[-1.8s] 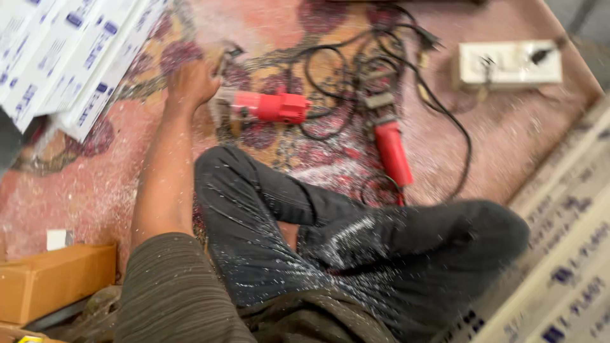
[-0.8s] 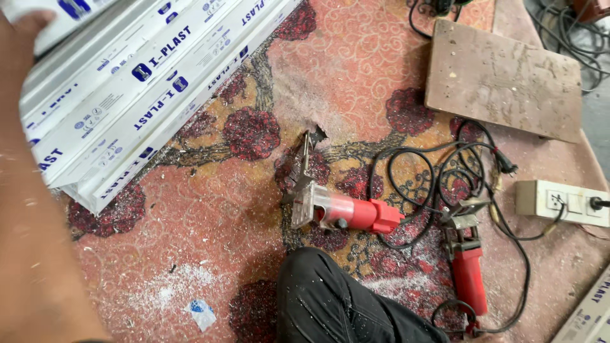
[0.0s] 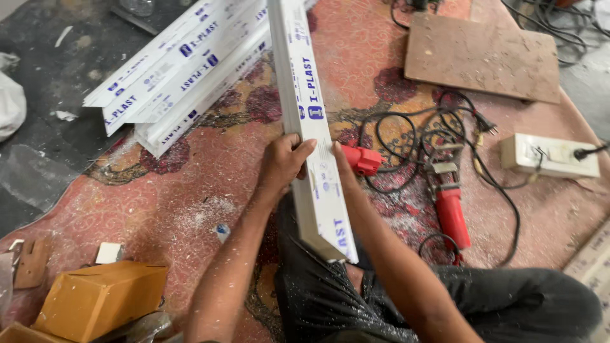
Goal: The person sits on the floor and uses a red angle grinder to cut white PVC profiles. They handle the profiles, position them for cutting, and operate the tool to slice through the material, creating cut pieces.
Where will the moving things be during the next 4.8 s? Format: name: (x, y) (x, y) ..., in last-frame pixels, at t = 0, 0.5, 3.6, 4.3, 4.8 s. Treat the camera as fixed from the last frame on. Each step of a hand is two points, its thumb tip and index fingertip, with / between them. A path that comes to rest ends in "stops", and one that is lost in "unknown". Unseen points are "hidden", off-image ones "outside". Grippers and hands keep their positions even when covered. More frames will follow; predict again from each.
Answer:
white PVC profile with blue print: (307, 105) (402, 160) outside outside outside
left hand: (311, 143)/(310, 152) (374, 133)/(384, 122) unknown
right hand: (334, 143)/(306, 143) (462, 234)/(463, 181) outside outside (442, 230)/(456, 210)

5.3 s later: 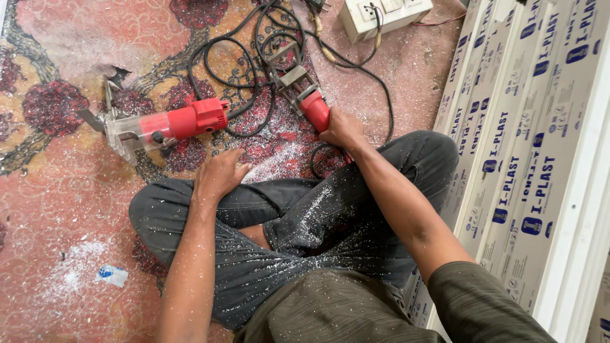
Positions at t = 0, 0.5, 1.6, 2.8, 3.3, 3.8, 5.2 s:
white PVC profile with blue print: hidden outside outside outside outside (7, 116) (251, 101)
red power tool with metal guide frame: (312, 105) (319, 94) (356, 103) (356, 104) (342, 101) (320, 101) (320, 101)
left hand: (249, 166)/(242, 149) (251, 156)/(241, 147) outside outside outside (39, 210)/outside (206, 132)/(230, 131)
right hand: (320, 137)/(332, 116) (335, 114)/(339, 106) (361, 123)/(371, 102) (363, 126)/(370, 105) (352, 113)/(362, 87) (245, 54)/(202, 45) (255, 127)/(242, 118)

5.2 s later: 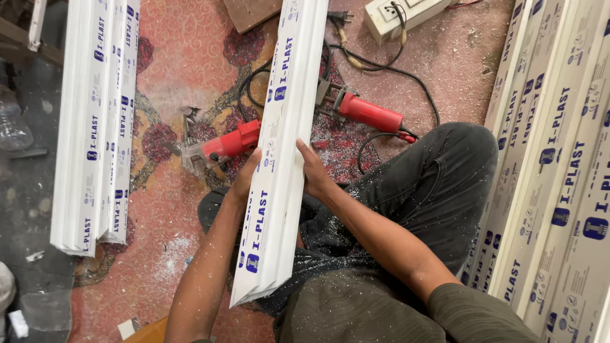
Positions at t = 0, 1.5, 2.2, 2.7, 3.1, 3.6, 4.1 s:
white PVC profile with blue print: (286, 119) (283, 149) (258, 131) (277, 145) (286, 143) (268, 138) (246, 153)
left hand: (258, 150)/(279, 147) (230, 288)/(229, 252) (191, 277)/(192, 265) (197, 284)/(198, 276) (176, 276)/(171, 264) (271, 181)/(249, 140) (236, 204)/(215, 180)
right hand: (298, 140)/(289, 134) (317, 109)/(290, 108) (273, 100)/(277, 98) (284, 149)/(298, 127) (297, 146)/(312, 118) (270, 175)/(291, 151) (352, 121)/(358, 97)

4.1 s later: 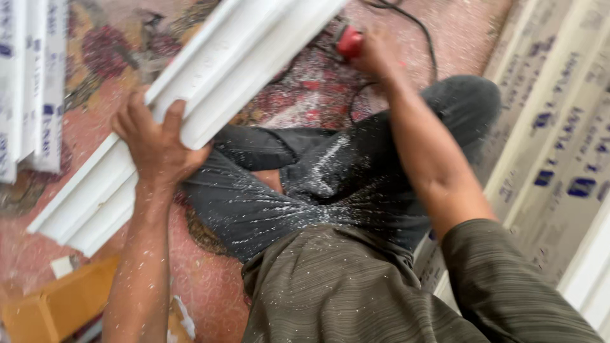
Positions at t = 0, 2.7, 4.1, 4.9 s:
white PVC profile with blue print: (224, 76) (291, 86) (274, 107) (274, 107)
red power tool with metal guide frame: (351, 42) (422, 36) (339, 113) (330, 106)
left hand: (206, 138)/(184, 103) (264, 115)/(249, 101) (347, 119)/(351, 103) (348, 117)/(348, 109)
right hand: (345, 64)/(355, 37) (409, 24)/(429, 2) (359, 170)/(358, 115) (342, 164)/(351, 114)

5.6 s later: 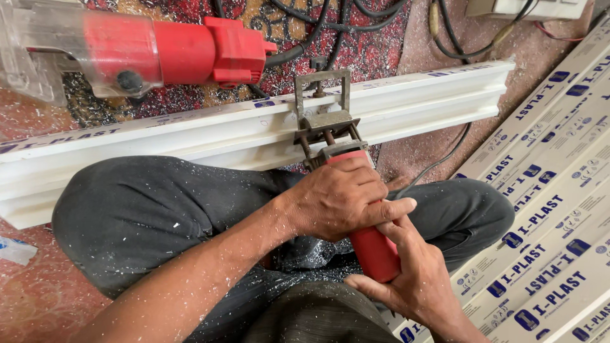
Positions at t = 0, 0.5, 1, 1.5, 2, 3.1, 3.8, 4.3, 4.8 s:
left hand: (384, 215)/(417, 204) (378, 213)/(373, 206) (378, 219)/(374, 213) (377, 218)/(374, 211) (371, 216)/(380, 210) (373, 220)/(378, 213) (373, 218)/(377, 213) (373, 217)/(376, 212) (375, 216)/(380, 208)
right hand: (353, 280)/(385, 223) (384, 286)/(399, 228) (382, 292)/(394, 232) (380, 288)/(392, 232) (382, 284)/(393, 228) (387, 290)/(396, 235) (386, 284)/(398, 237) (388, 285)/(398, 238) (351, 266)/(386, 213)

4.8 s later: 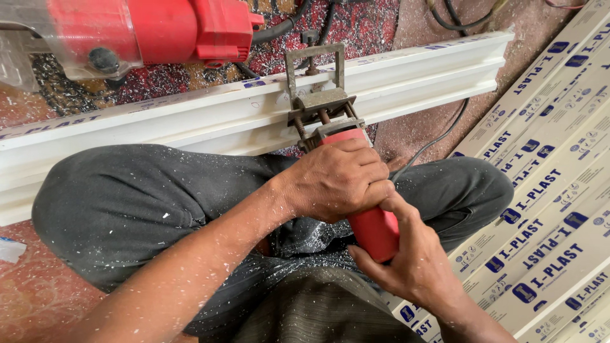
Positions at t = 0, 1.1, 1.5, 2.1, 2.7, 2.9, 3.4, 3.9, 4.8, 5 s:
red power tool with metal guide frame: (352, 162) (344, 152) (344, 149) (346, 144) (350, 143) stops
left hand: (373, 196)/(378, 188) (366, 185)/(368, 176) (367, 183)/(367, 175) (372, 178)/(373, 170) (379, 175)/(378, 171) (380, 176)/(381, 170) (383, 174)/(382, 169) (381, 177)/(385, 167) (388, 178)/(382, 173) (388, 176)/(381, 170)
right hand: (350, 248)/(384, 193) (345, 230)/(373, 187) (345, 228)/(374, 187) (348, 221)/(379, 182) (358, 218)/(386, 183) (360, 219)/(387, 184) (362, 216)/(391, 184) (364, 216)/(393, 182) (359, 219)/(389, 185) (358, 216)/(389, 183)

